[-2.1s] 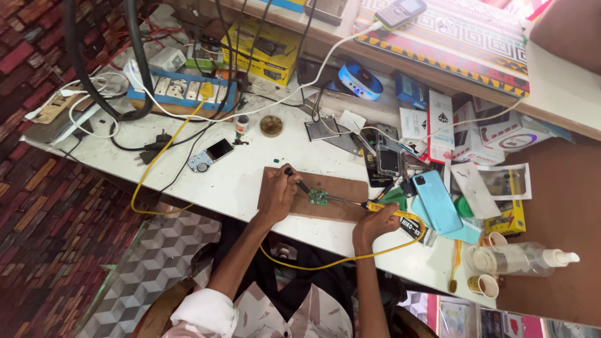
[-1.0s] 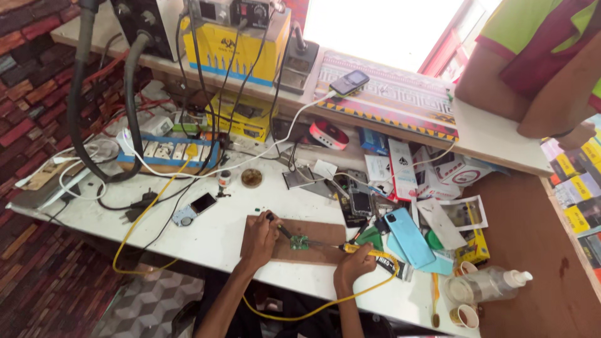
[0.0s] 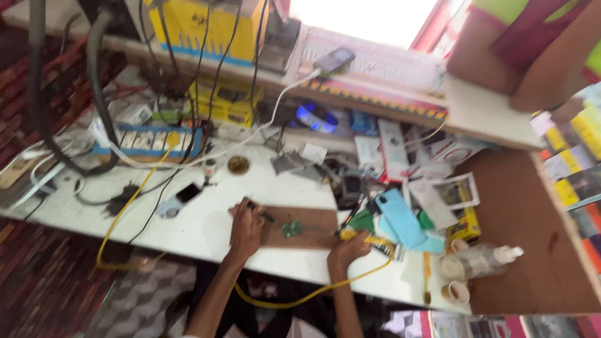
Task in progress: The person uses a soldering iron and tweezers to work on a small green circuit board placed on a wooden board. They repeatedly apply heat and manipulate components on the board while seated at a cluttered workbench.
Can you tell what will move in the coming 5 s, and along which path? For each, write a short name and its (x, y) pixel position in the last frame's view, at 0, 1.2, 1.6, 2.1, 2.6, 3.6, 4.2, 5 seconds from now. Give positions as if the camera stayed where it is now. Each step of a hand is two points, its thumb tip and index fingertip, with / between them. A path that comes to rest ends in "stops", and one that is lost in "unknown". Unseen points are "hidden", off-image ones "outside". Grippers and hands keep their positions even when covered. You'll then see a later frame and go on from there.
yellow soldering iron: (349, 235) (356, 232) (355, 229) (350, 227) (348, 227) (342, 224) (336, 221) (331, 221)
black-handled tweezers tool: (262, 213) (271, 219) (273, 218) (275, 217) (276, 218) (274, 216) (285, 129) (277, 213)
left hand: (259, 204)/(260, 204) (266, 210)/(272, 217) (268, 211)/(272, 216) (269, 212)/(272, 214) (269, 215)/(272, 213) (271, 212)/(272, 213) (276, 134)/(284, 132) (273, 206)/(276, 211)
right hand: (365, 228)/(353, 233) (374, 225)/(363, 226) (373, 224)/(358, 229) (371, 220)/(358, 234) (369, 219)/(355, 234) (357, 218)/(349, 231) (347, 208)/(339, 221) (338, 206)/(335, 220)

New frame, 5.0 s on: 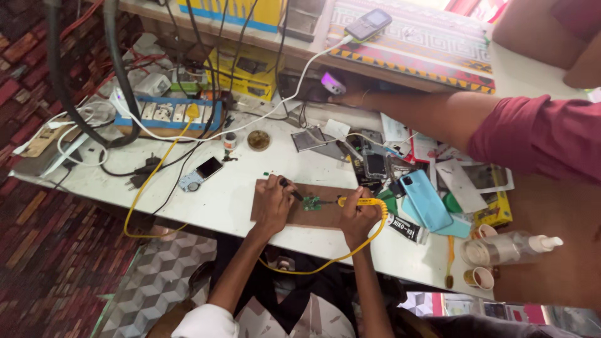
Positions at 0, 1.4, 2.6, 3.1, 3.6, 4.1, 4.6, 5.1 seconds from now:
yellow soldering iron: (349, 202) (347, 210) (354, 195) (351, 203) (343, 212) (337, 216) (324, 236) (358, 222)
right hand: (358, 187)/(354, 201) (333, 206)/(341, 203) (367, 179)/(364, 190) (357, 192)/(363, 209) (342, 207)/(347, 207) (335, 216)/(338, 211) (322, 242)/(321, 230) (365, 234)/(370, 225)

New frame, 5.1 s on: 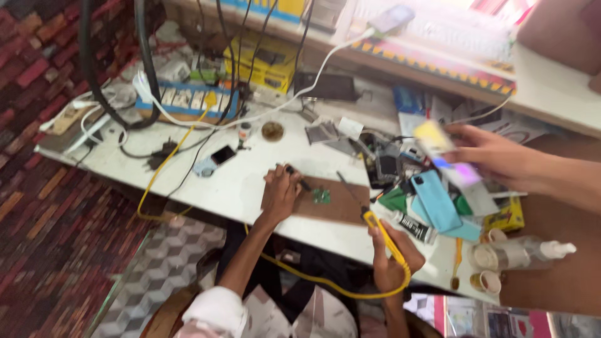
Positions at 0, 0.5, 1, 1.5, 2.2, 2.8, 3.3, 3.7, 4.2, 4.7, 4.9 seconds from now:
yellow soldering iron: (371, 219) (361, 172) (341, 168) (347, 168) (345, 172) (342, 171) (338, 154) (316, 147) (309, 150) stops
right hand: (377, 231)/(382, 222) (372, 178)/(366, 170) (357, 175)/(350, 169) (361, 175)/(355, 168) (359, 176)/(350, 170) (357, 177)/(349, 170) (349, 158)/(342, 153) (319, 153)/(319, 146) (310, 154)/(313, 144) stops

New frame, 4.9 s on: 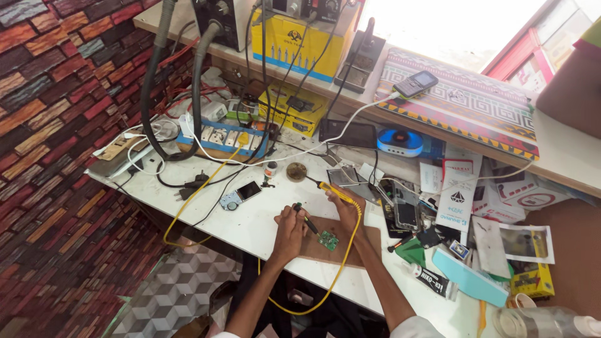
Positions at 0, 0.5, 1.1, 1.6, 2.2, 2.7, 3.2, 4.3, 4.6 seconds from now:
yellow soldering iron: (328, 188) (380, 214) (371, 227) (363, 242) (387, 232) (387, 234) (388, 260) stops
black-handled tweezers tool: (308, 222) (311, 222) (300, 215) (290, 227) (301, 217) (307, 215) (310, 224) (313, 229) (315, 228)
left hand: (302, 210)/(307, 219) (308, 212)/(310, 221) (289, 203)/(297, 208) (286, 222)/(288, 226) (292, 208)/(298, 212) (298, 206)/(304, 213) (304, 216)/(307, 222) (306, 223)/(309, 223) (307, 223)/(311, 222)
right hand: (330, 193)/(332, 185) (395, 221)/(384, 212) (388, 232)/(378, 223) (414, 255)/(406, 228) (384, 233)/(386, 216) (394, 243)/(386, 233) (406, 260)/(395, 257) (400, 256)/(391, 261) (401, 256)/(388, 264)

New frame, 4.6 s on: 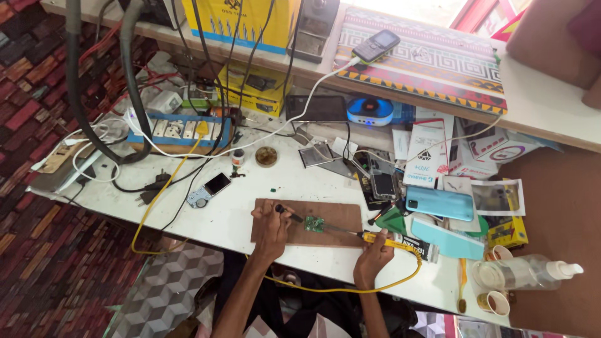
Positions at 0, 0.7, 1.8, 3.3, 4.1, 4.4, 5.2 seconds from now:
yellow soldering iron: (371, 238) (367, 235) (359, 226) (378, 235) (373, 240) (373, 242) (366, 236)
black-handled tweezers tool: (292, 215) (292, 214) (292, 212) (288, 205) (292, 204) (291, 202) (297, 205)
left hand: (283, 211)/(288, 210) (282, 209)/(288, 211) (285, 208)/(289, 205) (280, 191)/(286, 199) (286, 194)/(290, 200) (285, 193)/(290, 199) (289, 201)/(293, 190)
right hand: (384, 230)/(373, 241) (381, 229)/(370, 241) (360, 214)/(362, 229) (390, 235)/(381, 242) (389, 238)/(378, 238) (389, 236)/(380, 242) (381, 230)/(369, 239)

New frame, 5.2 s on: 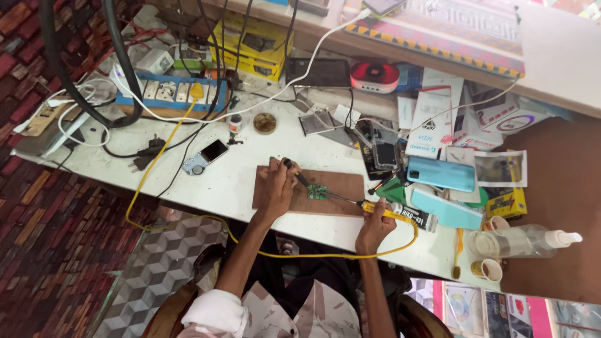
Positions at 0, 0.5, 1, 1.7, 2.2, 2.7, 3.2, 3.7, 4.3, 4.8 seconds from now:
yellow soldering iron: (369, 207) (370, 207) (370, 208) (361, 194) (351, 180) (346, 178) (346, 186) (346, 184) (342, 177) (350, 165)
right hand: (385, 200)/(372, 210) (384, 200)/(372, 212) (382, 201)/(372, 213) (367, 185)/(364, 196) (340, 175)/(348, 180) (332, 177)/(347, 183) (334, 186)/(344, 186) (333, 185)/(345, 183) (327, 173)/(346, 187) (343, 155)/(360, 173)

